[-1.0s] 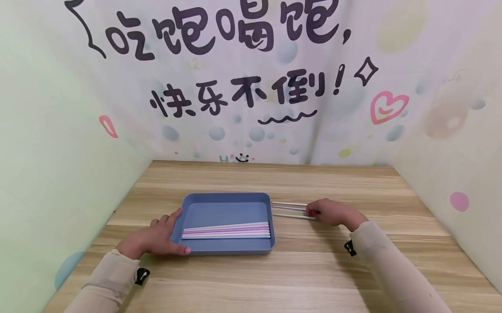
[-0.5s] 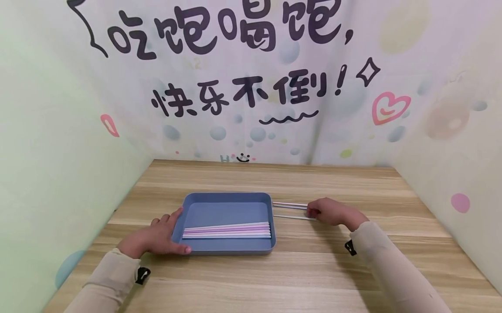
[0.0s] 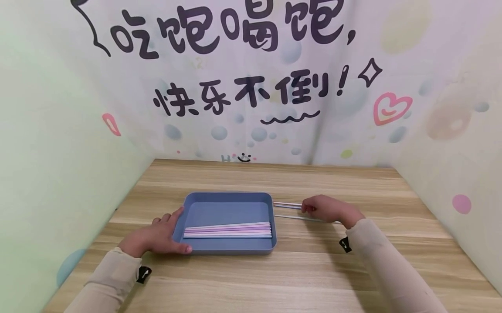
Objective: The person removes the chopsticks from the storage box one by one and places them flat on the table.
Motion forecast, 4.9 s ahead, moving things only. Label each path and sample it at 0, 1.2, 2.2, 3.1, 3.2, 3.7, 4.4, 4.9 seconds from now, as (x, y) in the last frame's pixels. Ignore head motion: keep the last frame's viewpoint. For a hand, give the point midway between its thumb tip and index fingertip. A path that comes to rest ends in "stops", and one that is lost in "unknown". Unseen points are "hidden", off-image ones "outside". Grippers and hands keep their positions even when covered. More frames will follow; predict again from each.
right hand: (306, 213) (308, 213) (294, 206) (239, 206) (236, 208) (229, 220) stops

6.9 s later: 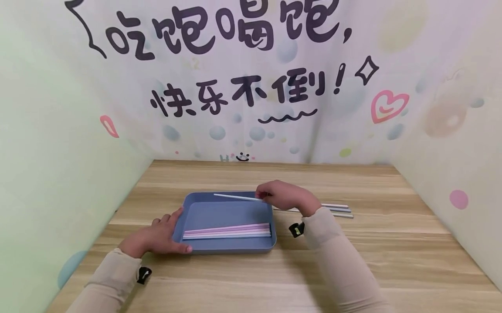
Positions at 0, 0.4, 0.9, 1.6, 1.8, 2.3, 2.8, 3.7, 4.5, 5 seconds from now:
pale mint chopstick: (256, 199) (282, 202) (311, 210) (313, 212) stops
right hand: (261, 201) (286, 204) (313, 211) (314, 211) (313, 211) (313, 213) (314, 213) (314, 213) (283, 203) (256, 203)

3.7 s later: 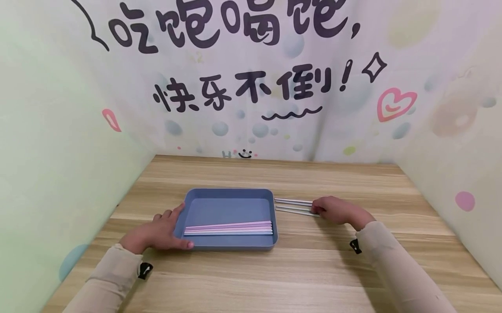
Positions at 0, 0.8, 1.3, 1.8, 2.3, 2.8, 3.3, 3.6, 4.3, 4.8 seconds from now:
pink chopstick: (227, 224) (227, 224) (227, 224) (227, 224) (227, 224) (227, 224) (229, 220) (230, 219) (229, 214) (229, 208)
right hand: (317, 212) (286, 201) (259, 201) (241, 205) (231, 216) (229, 222) (230, 220) (230, 220) (229, 214) (232, 207)

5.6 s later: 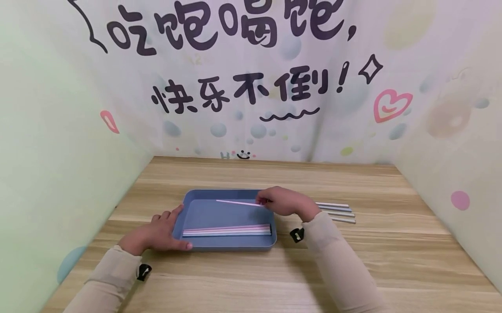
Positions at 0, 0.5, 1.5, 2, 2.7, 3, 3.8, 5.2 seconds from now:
pink chopstick: (258, 205) (288, 208) (314, 216) (316, 217) stops
right hand: (260, 205) (289, 209) (315, 215) (315, 215) (316, 216) (317, 216) (314, 214) (252, 201)

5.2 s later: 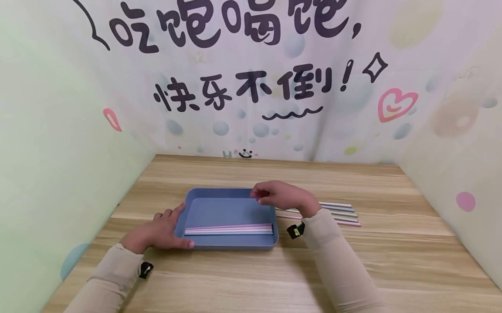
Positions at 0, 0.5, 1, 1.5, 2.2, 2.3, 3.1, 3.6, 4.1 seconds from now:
purple chopstick: (228, 226) (228, 226) (228, 226) (228, 226) (229, 223) (229, 223) (230, 215) (230, 207) (236, 203)
right hand: (254, 200) (239, 205) (232, 218) (232, 224) (231, 224) (231, 224) (232, 217) (233, 208) (239, 204)

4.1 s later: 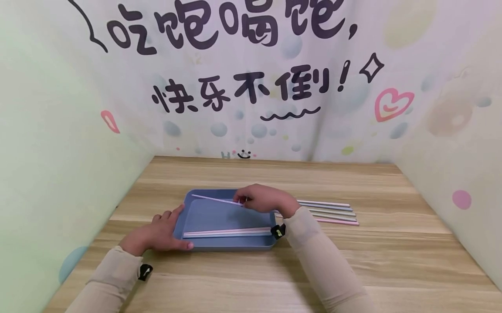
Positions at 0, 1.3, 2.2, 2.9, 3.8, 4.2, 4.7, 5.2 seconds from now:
purple chopstick: (235, 203) (301, 212) (319, 221) (319, 222) stops
right hand: (238, 204) (303, 213) (320, 219) (320, 221) stops

